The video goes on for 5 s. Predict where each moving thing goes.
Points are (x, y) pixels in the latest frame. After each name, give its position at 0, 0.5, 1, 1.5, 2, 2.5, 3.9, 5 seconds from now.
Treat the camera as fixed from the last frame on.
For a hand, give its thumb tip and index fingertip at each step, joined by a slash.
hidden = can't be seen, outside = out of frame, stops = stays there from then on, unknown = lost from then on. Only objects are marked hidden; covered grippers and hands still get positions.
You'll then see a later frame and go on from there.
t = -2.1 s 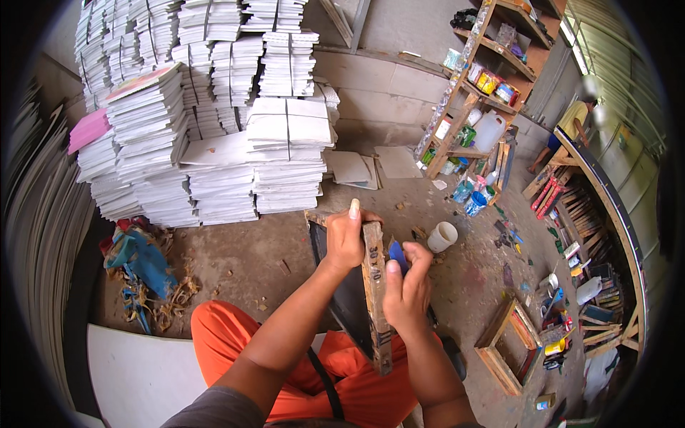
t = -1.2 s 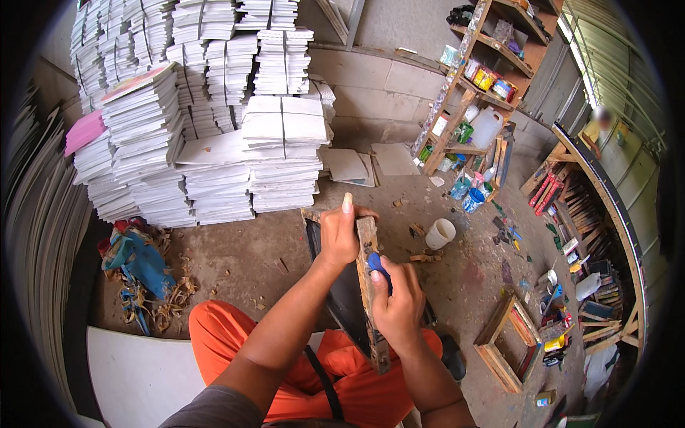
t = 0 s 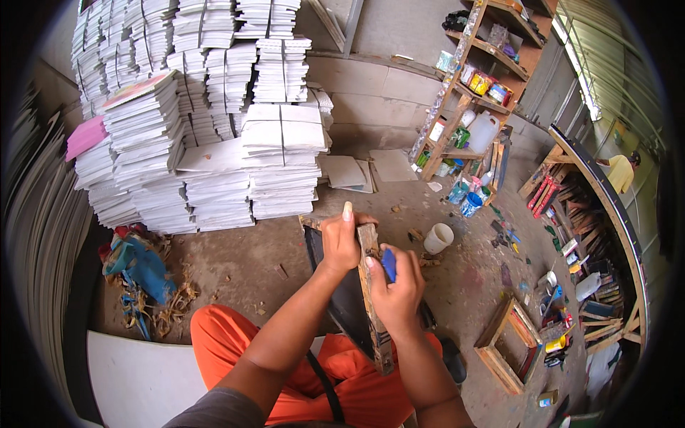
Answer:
blue utility knife: (389, 264) (398, 252) (371, 270) (367, 262) (367, 262) (375, 255) (373, 271) (371, 270)
left hand: (348, 211)/(371, 223) (343, 210)/(369, 220) (332, 208)/(359, 218) (335, 211)/(359, 218) (335, 211)/(360, 217) (338, 212)/(361, 217) (326, 210)/(354, 218) (322, 208)/(347, 216)
right hand: (376, 261)/(386, 248) (388, 250)/(391, 247) (368, 275)/(379, 253) (367, 274)/(369, 244) (368, 274)/(367, 246) (377, 263)/(375, 240) (369, 276)/(378, 261) (367, 271)/(373, 259)

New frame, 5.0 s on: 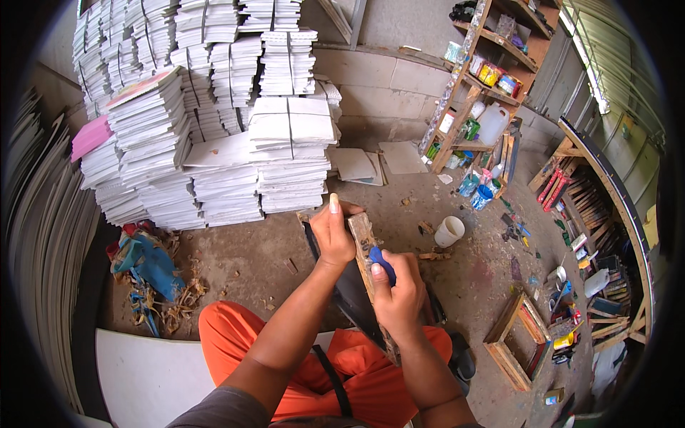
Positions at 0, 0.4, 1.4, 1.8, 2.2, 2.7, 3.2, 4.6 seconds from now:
wooden screen-printing frame with dark mesh: (364, 288) (367, 289) (372, 293) (373, 293) (372, 294) (370, 294) (358, 293) (316, 272)
blue utility knife: (382, 264) (382, 260) (372, 264) (402, 250) (395, 257) (406, 236) (399, 245) (361, 233)
left hand: (331, 201)/(357, 210) (333, 204)/(358, 212) (345, 208)/(369, 217) (348, 209)/(370, 217) (347, 209)/(370, 218) (341, 203)/(367, 215) (327, 198)/(357, 212) (311, 194)/(314, 192)
right hand: (377, 266)/(384, 253) (383, 266)/(384, 258) (389, 257)/(392, 253) (390, 251)/(394, 246) (381, 251)/(390, 246) (386, 234)/(385, 242) (384, 237)/(373, 232) (347, 225)/(340, 225)

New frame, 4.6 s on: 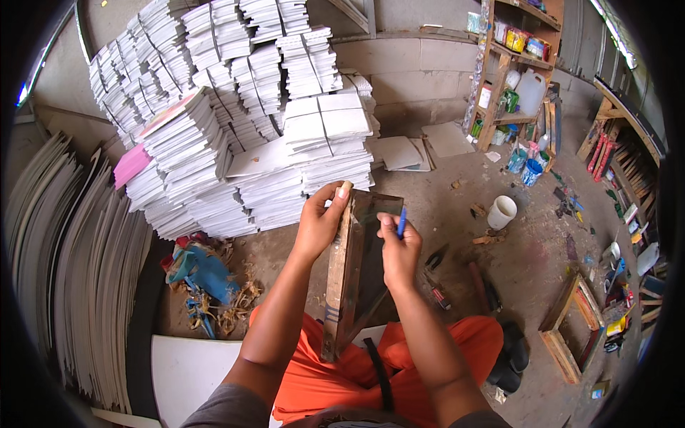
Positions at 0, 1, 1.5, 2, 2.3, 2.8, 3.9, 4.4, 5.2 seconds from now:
blue utility knife: (401, 224) (371, 237) (358, 240) (380, 223) (367, 214) (393, 207) (379, 222) (394, 210) (381, 221)
left hand: (345, 190)/(350, 188) (336, 185)/(346, 186) (347, 186)/(354, 185) (334, 181)/(346, 183) (336, 182)/(351, 183) (345, 183)/(358, 188) (339, 187)/(354, 190) stops
right hand: (386, 217)/(380, 217) (358, 225)/(361, 212) (361, 223)/(363, 221) (365, 217)/(372, 207) (357, 212)/(365, 207) (373, 206)/(371, 210) (377, 223)/(379, 214) (379, 206)/(382, 205) (368, 213)/(373, 200)

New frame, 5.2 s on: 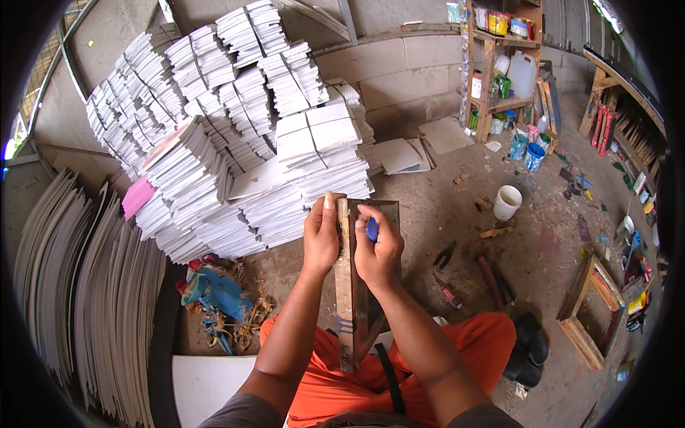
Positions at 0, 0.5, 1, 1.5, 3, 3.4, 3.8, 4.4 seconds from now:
wooden screen-printing frame with dark mesh: (354, 280) (357, 283) (355, 281) (355, 281) (356, 272) (346, 260) (353, 252) (361, 277)
blue utility knife: (372, 229) (371, 219) (383, 206) (394, 212) (395, 218) (475, 249) (453, 213) (395, 186)
crumpled strip of brown tape: hidden hidden hidden hidden (376, 215) (459, 247) (434, 210) (368, 196)
left hand: (329, 199)/(345, 198) (336, 198)/(352, 199) (332, 199)/(348, 197) (334, 196)/(350, 197) (333, 202)/(338, 198) (298, 193)/(305, 189) (322, 188)/(318, 171) (367, 205)/(366, 193)
right hand: (359, 222)/(363, 208) (353, 210)/(365, 214) (364, 204)/(362, 213) (379, 205)/(371, 211) (386, 212)/(390, 215) (472, 245)/(473, 250) (445, 203)/(445, 208) (372, 179)/(378, 190)

